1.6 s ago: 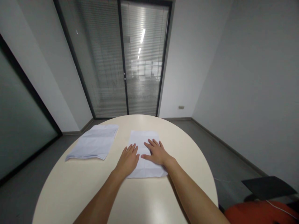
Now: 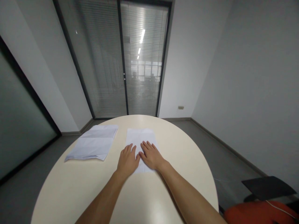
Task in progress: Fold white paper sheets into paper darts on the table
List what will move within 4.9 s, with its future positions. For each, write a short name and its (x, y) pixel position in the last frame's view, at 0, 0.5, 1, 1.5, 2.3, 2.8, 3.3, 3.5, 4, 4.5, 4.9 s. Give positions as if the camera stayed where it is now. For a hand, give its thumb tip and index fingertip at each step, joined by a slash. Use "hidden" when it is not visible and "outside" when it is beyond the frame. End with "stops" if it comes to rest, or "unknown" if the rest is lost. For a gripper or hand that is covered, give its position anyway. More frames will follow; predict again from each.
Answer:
white paper sheet: (141, 148) (142, 149) (144, 151) (144, 156) (145, 155) (144, 155) (144, 154) (145, 154) (143, 154) (142, 151) (141, 149)
left hand: (137, 154)/(136, 146) (136, 155)/(137, 147) (137, 156)/(137, 148) (141, 159)/(141, 150) (136, 157)/(140, 149) (139, 157)/(136, 147) (137, 156)/(137, 147) (136, 155)/(134, 146) (132, 153)/(127, 144) (137, 155)/(130, 146) (135, 153)/(130, 145)
right hand: (140, 152)/(141, 143) (141, 154)/(142, 145) (141, 158)/(143, 145) (143, 151)/(143, 146) (143, 152)/(147, 141) (148, 146)/(152, 140) (141, 150)/(144, 141) (141, 151)/(145, 142) (146, 147)/(152, 140) (145, 147)/(150, 140) (142, 151)/(148, 142)

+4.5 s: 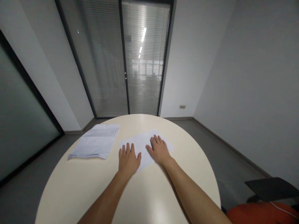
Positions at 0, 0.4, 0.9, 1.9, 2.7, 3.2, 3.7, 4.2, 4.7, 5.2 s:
white paper sheet: (144, 149) (143, 147) (141, 148) (142, 152) (142, 147) (141, 142) (142, 144) (145, 149) (150, 154) (148, 152)
left hand: (138, 153)/(132, 144) (137, 152)/(132, 143) (137, 151)/(132, 143) (130, 142)/(131, 141) (124, 138)/(123, 137) (125, 139)/(122, 133) (124, 141)/(121, 134) (135, 152)/(137, 143) (144, 158)/(142, 147) (142, 156)/(140, 146)
right hand: (147, 146)/(152, 138) (144, 150)/(150, 140) (144, 150)/(146, 141) (149, 141)/(149, 140) (157, 132)/(157, 132) (156, 136)/(159, 127) (155, 137)/(159, 130) (157, 143)/(158, 133) (144, 150)/(144, 143) (145, 149)/(145, 141)

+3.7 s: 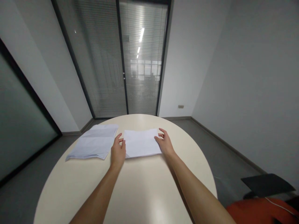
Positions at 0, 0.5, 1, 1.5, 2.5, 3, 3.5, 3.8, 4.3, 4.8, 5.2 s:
white paper sheet: (142, 143) (145, 148) (150, 153) (149, 151) (147, 151) stops
left hand: (124, 140)/(121, 133) (136, 151)/(137, 142) (145, 157)/(142, 146) (142, 155)/(141, 145) (142, 153)/(140, 145) (141, 153)/(140, 145) (140, 152)/(139, 144) (140, 153)/(137, 144) (141, 153)/(138, 146) (143, 154)/(139, 145) (139, 154)/(139, 145)
right hand: (155, 136)/(159, 129) (157, 142)/(158, 132) (145, 149)/(144, 142) (145, 148)/(146, 140) (147, 147)/(149, 139) (145, 149)/(145, 140) (148, 147)/(150, 139) (150, 145)/(150, 142) (151, 145)/(150, 143) (151, 145)/(150, 144) (152, 144)/(152, 144)

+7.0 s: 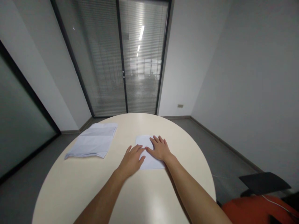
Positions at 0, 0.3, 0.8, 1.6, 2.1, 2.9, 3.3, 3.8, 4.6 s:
white paper sheet: (148, 151) (147, 151) (148, 153) (148, 155) (144, 148) (142, 146) (141, 146) stops
left hand: (143, 156)/(145, 149) (138, 153)/(144, 150) (143, 156)/(145, 152) (146, 162)/(147, 153) (142, 155)/(143, 148) (146, 160)/(145, 149) (146, 164)/(145, 149) (144, 161)/(145, 150) (142, 154)/(143, 150)
right hand: (146, 147)/(151, 138) (148, 146)/(153, 139) (147, 146)/(145, 142) (149, 144)/(149, 139) (147, 147)/(147, 140) (147, 146)/(150, 138) (151, 143)/(153, 137) (157, 141)/(157, 137) (151, 144)/(148, 141)

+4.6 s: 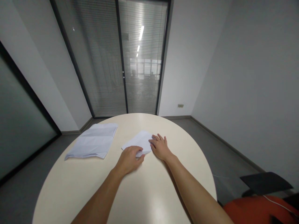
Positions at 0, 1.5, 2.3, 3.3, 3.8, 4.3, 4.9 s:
left hand: (143, 155)/(143, 150) (136, 146)/(137, 149) (134, 150)/(135, 142) (138, 152)/(135, 145) (138, 153)/(134, 145) (136, 150)/(131, 144) (138, 152)/(132, 143)
right hand: (152, 145)/(149, 141) (147, 146)/(146, 149) (147, 149)/(142, 144) (143, 156)/(139, 151) (144, 157)/(139, 149) stops

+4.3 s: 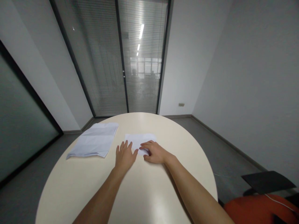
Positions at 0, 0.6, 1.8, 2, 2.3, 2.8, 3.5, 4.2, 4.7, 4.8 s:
left hand: (136, 149)/(132, 143) (138, 151)/(132, 142) (140, 155)/(136, 144) (141, 155)/(138, 145) (138, 151)/(134, 144) (139, 151)/(134, 143) (137, 151)/(134, 144) (139, 153)/(139, 145) (136, 151)/(135, 143) (137, 152)/(135, 143)
right hand: (145, 157)/(139, 149) (145, 157)/(140, 148) (144, 156)/(139, 148) (146, 154)/(140, 146) (146, 154)/(140, 146) (145, 155)/(140, 146) (144, 158)/(139, 148) (147, 147)/(147, 140) (145, 151)/(143, 143) (145, 151)/(143, 142)

